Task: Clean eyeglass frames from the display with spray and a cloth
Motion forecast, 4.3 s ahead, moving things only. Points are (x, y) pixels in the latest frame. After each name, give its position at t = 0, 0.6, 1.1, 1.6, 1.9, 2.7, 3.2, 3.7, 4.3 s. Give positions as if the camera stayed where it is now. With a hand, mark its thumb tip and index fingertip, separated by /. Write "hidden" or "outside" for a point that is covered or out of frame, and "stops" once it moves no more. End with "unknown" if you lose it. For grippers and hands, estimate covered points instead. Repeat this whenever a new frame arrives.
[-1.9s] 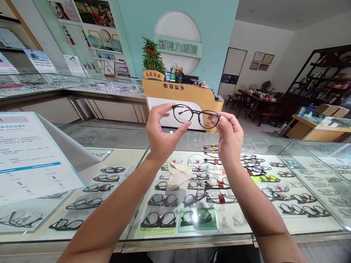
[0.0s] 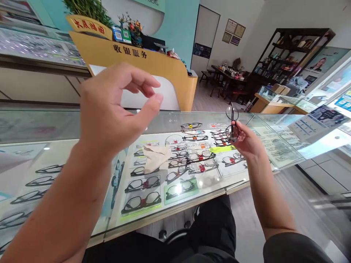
round thin black eyeglasses: (233, 123) (234, 151) (227, 148) (227, 148) (227, 148) (227, 148) hidden hidden hidden
thick black eyeglasses with orange tag: (223, 142) (223, 142) (223, 142) (223, 142) (223, 142) (209, 120) (176, 111) (175, 106) (174, 110)
left hand: (163, 103)/(158, 88) (171, 115)/(157, 106) (168, 114)/(167, 112) (171, 113)/(168, 114) (172, 114)/(168, 114) (165, 109)/(164, 114) (179, 111)/(177, 109) (176, 103)/(176, 106) (175, 103)/(171, 109)
right hand: (235, 121)/(233, 122) (241, 150)/(238, 150) (244, 146)/(238, 144) (236, 131)/(235, 131) (234, 131)/(232, 130) (225, 107)/(219, 109) (197, 84)/(195, 105) (181, 105)/(180, 105) (176, 110)/(182, 116)

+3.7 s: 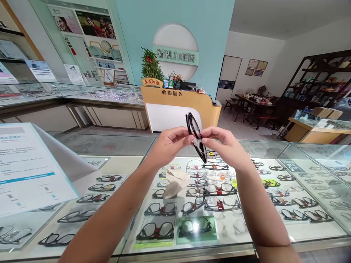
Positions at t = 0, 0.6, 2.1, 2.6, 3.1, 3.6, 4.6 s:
thick black eyeglasses with orange tag: (196, 138) (195, 142) (212, 128) (221, 122) (217, 123) (210, 123) (191, 138)
left hand: (196, 138)/(197, 138) (196, 138)/(193, 141) (196, 140)/(197, 141) (178, 130)/(180, 125) (177, 145)/(171, 141) (178, 140)/(174, 139) (175, 124)/(173, 144)
right hand: (201, 139)/(200, 138) (196, 143)/(201, 148) (212, 130)/(215, 136) (225, 116)/(220, 121) (222, 112)/(218, 120) (215, 118)/(211, 123) (187, 136)/(187, 141)

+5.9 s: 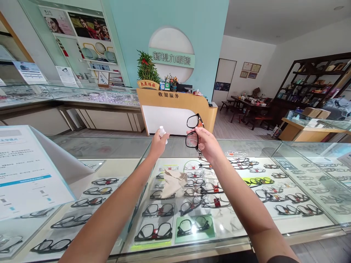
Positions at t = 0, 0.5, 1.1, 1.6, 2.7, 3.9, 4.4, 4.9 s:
thick black eyeglasses with orange tag: (194, 130) (194, 130) (195, 129) (194, 130) (194, 131) (189, 137) (187, 137) (185, 138)
small white spray bottle: (163, 134) (159, 143) (161, 144) (163, 144) (163, 144) hidden hidden hidden
beige cleaning cloth: (173, 183) (173, 183) (173, 183) (175, 184) (177, 173) (171, 132) (173, 132) (175, 132)
left hand: (169, 133)/(167, 137) (163, 146)/(161, 145) (177, 140)/(179, 137) (178, 185)/(177, 176) (180, 167)/(181, 163) (170, 127)/(172, 127) unknown
right hand: (195, 127)/(194, 133) (195, 126)/(194, 132) (196, 126)/(195, 132) (195, 127)/(194, 133) (195, 127)/(194, 133) (187, 135)/(188, 142) (189, 134)/(188, 139) (185, 137)/(186, 143)

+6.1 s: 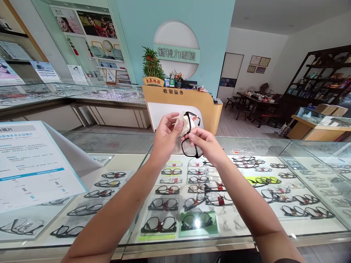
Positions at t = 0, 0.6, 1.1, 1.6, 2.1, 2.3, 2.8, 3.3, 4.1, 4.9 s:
thick black eyeglasses with orange tag: (190, 134) (191, 138) (191, 137) (187, 139) (192, 139) (193, 139) (192, 142) (194, 140) (191, 142) (191, 144)
beige cleaning cloth: (182, 127) (179, 139) (181, 136) (179, 135) (182, 142) (181, 141) (183, 138) (182, 139) stops
left hand: (185, 121)/(180, 117) (189, 132)/(187, 134) (191, 129)/(188, 130) (191, 127)/(185, 131) (186, 127)/(182, 135) (192, 138)/(188, 133) (186, 123)/(184, 133) (195, 134)/(190, 134) (191, 126)/(187, 134) (185, 124)/(181, 138)
right hand: (188, 133)/(189, 140) (190, 136)/(191, 144) (192, 132)/(189, 140) (188, 137)/(188, 144) (191, 135)/(192, 144) (191, 136)/(193, 145) (188, 138)/(193, 146) (192, 135)/(191, 144) (188, 138)/(193, 148) (187, 140)/(193, 150)

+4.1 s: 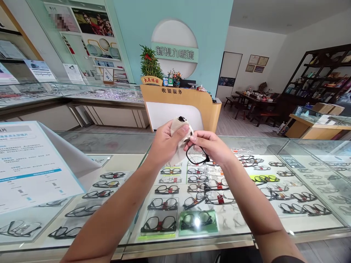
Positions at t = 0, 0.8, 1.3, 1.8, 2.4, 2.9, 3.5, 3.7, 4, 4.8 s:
thick black eyeglasses with orange tag: (191, 141) (191, 143) (192, 141) (193, 139) (201, 127) (200, 125) stops
beige cleaning cloth: (180, 137) (180, 139) (182, 134) (183, 136) (185, 140) (195, 148) (195, 147) (192, 147) (192, 147) (189, 144)
left hand: (190, 125)/(187, 133) (184, 123)/(181, 137) (192, 129)/(187, 132) (194, 131)/(188, 132) (181, 117)/(185, 129) (197, 130)/(195, 143) (207, 142)/(202, 138) (201, 132)/(201, 133) (196, 128)/(195, 140) (199, 130)/(198, 132)
right hand: (188, 137)/(193, 147) (187, 139)/(193, 149) (188, 137)/(194, 148) (190, 133)/(193, 144) (203, 121)/(200, 131) (204, 121)/(200, 128) (203, 121)/(200, 127) (201, 123)/(198, 130) stops

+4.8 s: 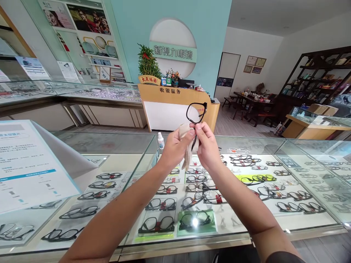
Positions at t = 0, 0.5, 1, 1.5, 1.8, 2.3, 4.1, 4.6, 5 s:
thick black eyeglasses with orange tag: (196, 126) (197, 125) (196, 125) (196, 126) (203, 121) (192, 145) hidden hidden hidden
beige cleaning cloth: (187, 144) (191, 147) (191, 145) (189, 143) (184, 139) (169, 130) (182, 161) (185, 163) (187, 153)
left hand: (197, 130)/(197, 132) (200, 142)/(199, 138) (192, 128)/(190, 141) (195, 128)/(191, 139) (182, 120)/(189, 130) (152, 110)/(168, 106) (189, 144)/(193, 146) (184, 139)/(187, 150) unknown
right hand: (197, 124)/(196, 132) (201, 122)/(200, 128) (198, 123)/(197, 130) (196, 124)/(195, 132) (206, 120)/(205, 127) (181, 153)/(184, 156) (194, 145)/(193, 146) (193, 145)/(189, 147) (199, 144)/(197, 146)

